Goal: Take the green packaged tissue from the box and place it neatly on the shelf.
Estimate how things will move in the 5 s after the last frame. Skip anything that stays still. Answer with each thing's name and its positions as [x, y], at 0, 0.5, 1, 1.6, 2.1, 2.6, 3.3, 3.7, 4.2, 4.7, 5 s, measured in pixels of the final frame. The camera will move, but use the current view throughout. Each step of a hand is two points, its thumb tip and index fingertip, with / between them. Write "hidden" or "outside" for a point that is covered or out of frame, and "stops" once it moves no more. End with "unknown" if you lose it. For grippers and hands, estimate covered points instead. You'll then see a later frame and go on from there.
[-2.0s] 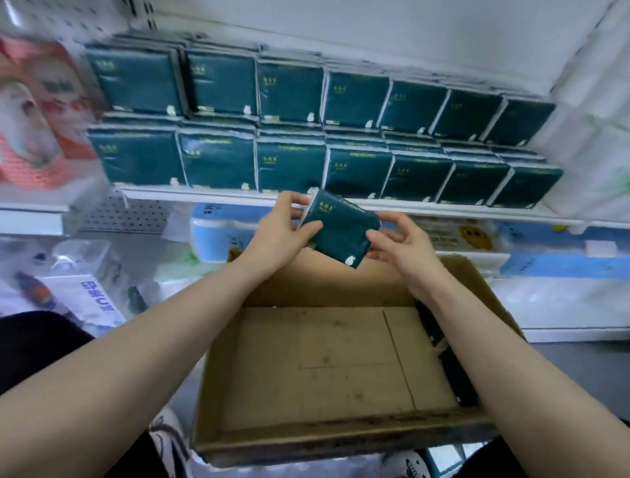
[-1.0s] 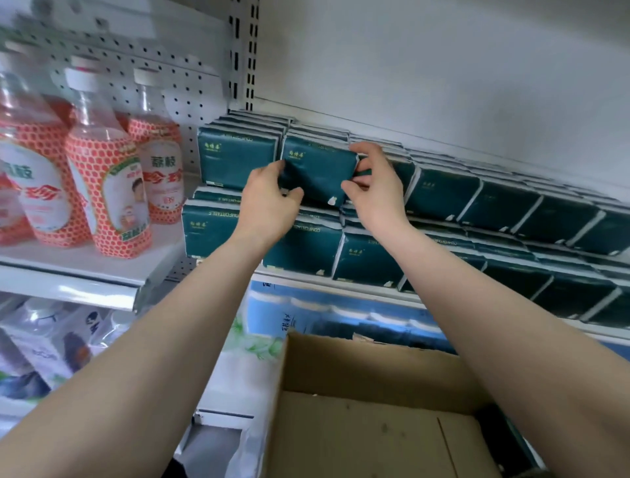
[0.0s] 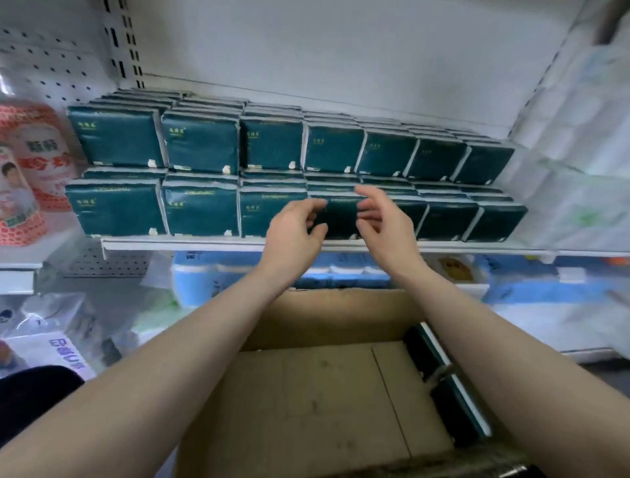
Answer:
green tissue pack: [426, 351] [426, 351] [423, 340] [397, 359] [375, 333] [339, 217] [276, 150] [277, 148] [271, 151] stops
left hand: [322, 225]/[324, 202] [412, 329]/[410, 307] [409, 349]/[404, 328] [390, 346]/[378, 322] [360, 320]/[352, 299] [312, 209]/[301, 194] [258, 164]/[243, 137] [261, 169]/[254, 145] [338, 205]/[344, 179] [417, 318]/[418, 294] [424, 359]/[423, 338]
right hand: [362, 222]/[357, 192] [436, 340]/[435, 320] [430, 355]/[426, 338] [420, 351]/[409, 328] [401, 331]/[397, 315] [364, 212]/[363, 193] [303, 144]/[293, 124] [309, 151]/[309, 116] [381, 209]/[378, 184] [445, 352]/[441, 337] [453, 395]/[441, 377]

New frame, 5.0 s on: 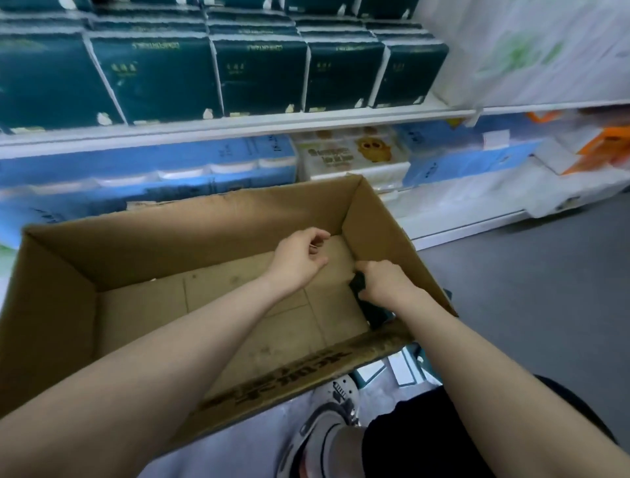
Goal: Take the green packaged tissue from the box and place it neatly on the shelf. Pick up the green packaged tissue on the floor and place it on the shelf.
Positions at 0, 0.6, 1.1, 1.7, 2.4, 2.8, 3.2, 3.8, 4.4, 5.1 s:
green tissue pack: [370, 301] [334, 298] [299, 251] [252, 132] [227, 8] stops
left hand: [328, 258]/[329, 235] [323, 292]/[323, 259] [269, 245]/[264, 225] [121, 117]/[94, 85] outside outside [131, 11]/outside [326, 191]/[336, 169] [457, 237]/[472, 223] [596, 314]/[597, 296]
right hand: [363, 286]/[354, 270] [336, 288]/[328, 252] [311, 245]/[312, 227] [209, 116]/[219, 83] outside outside [227, 7]/outside [357, 174]/[350, 160] [523, 266]/[511, 251] outside

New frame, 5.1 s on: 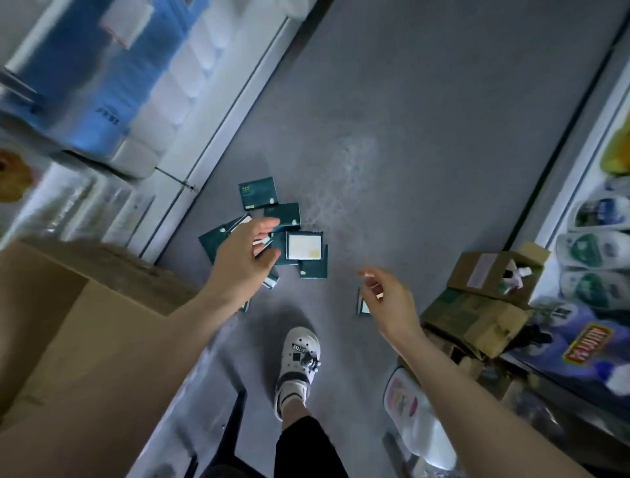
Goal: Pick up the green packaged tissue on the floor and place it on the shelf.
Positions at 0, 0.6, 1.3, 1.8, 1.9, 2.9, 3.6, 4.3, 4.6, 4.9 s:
green tissue pack: [304, 246] [304, 246] [306, 250] [287, 230] [275, 226] outside outside outside stops
left hand: [276, 249]/[277, 223] [286, 245]/[282, 227] [283, 261]/[286, 240] [263, 225]/[258, 217] [241, 225]/[237, 215] outside outside outside [81, 272]/[61, 243] [253, 258]/[246, 239]
right hand: [366, 289]/[358, 274] [328, 264]/[327, 249] [310, 268]/[315, 245] [296, 243]/[298, 229] [288, 233]/[288, 215] outside outside outside [158, 230]/[124, 213] [317, 239]/[304, 225]

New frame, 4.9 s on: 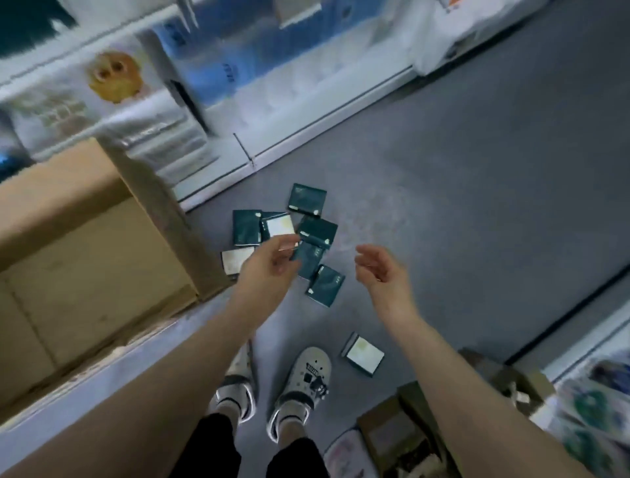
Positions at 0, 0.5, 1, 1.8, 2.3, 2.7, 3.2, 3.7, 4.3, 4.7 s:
green tissue pack: [325, 285] [325, 285] [328, 285] [326, 268] [284, 248] [141, 212] outside outside outside outside
left hand: [298, 262]/[301, 241] [315, 289]/[314, 281] [317, 295]/[315, 294] [309, 271]/[309, 246] [244, 254]/[244, 236] [83, 238]/[81, 220] outside outside outside outside
right hand: [360, 272]/[356, 254] [351, 295]/[352, 288] [332, 299]/[331, 296] [339, 279]/[340, 271] [313, 269]/[312, 248] [190, 222]/[195, 190] outside outside outside [53, 80]/[23, 17]

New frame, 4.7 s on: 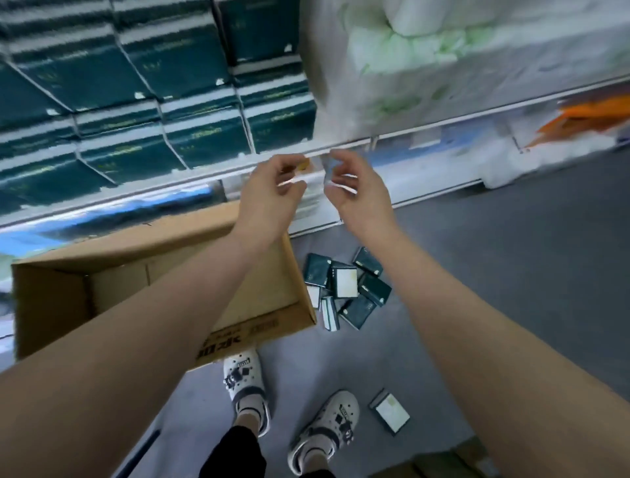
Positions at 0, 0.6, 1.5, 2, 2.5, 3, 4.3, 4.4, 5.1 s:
green tissue pack: [390, 411] [390, 411] [395, 412] [395, 406] [433, 371] [429, 325] [276, 48] [271, 41] [260, 30]
left hand: [300, 183]/[300, 160] [460, 371]/[464, 350] [391, 398]/[393, 391] [385, 397]/[390, 393] [424, 371]/[418, 357] [412, 316]/[408, 299] [260, 116]/[238, 70] [258, 105]/[235, 63] [249, 99]/[237, 62]
right hand: [331, 191]/[330, 159] [485, 393]/[494, 376] [410, 424]/[415, 423] [405, 417]/[407, 412] [459, 380]/[442, 377] [453, 328]/[442, 327] [297, 58]/[288, 22] [292, 47]/[278, 12] [292, 41]/outside

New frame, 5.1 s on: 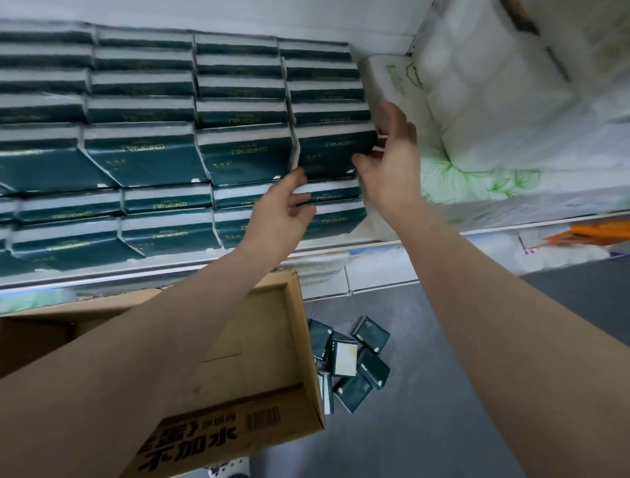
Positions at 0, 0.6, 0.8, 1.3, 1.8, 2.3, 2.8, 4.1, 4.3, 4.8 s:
green tissue pack: [335, 150] [326, 161] [326, 161] [326, 161] [326, 161] [326, 161] [326, 161] [326, 161] hidden hidden
green tissue pack: [326, 392] [326, 392] [326, 392] [326, 392] [325, 392] [339, 402] [386, 416] outside outside outside
left hand: [309, 205]/[302, 167] [372, 314]/[385, 296] [389, 375]/[399, 356] [341, 414]/[333, 396] [323, 394]/[315, 382] [334, 415]/[331, 398] [371, 427]/[382, 399] outside outside outside
right hand: [358, 158]/[382, 106] [398, 313]/[394, 293] [409, 378]/[408, 360] [371, 416]/[367, 404] [341, 412]/[334, 398] [352, 424]/[342, 407] [407, 408]/[402, 390] outside outside outside

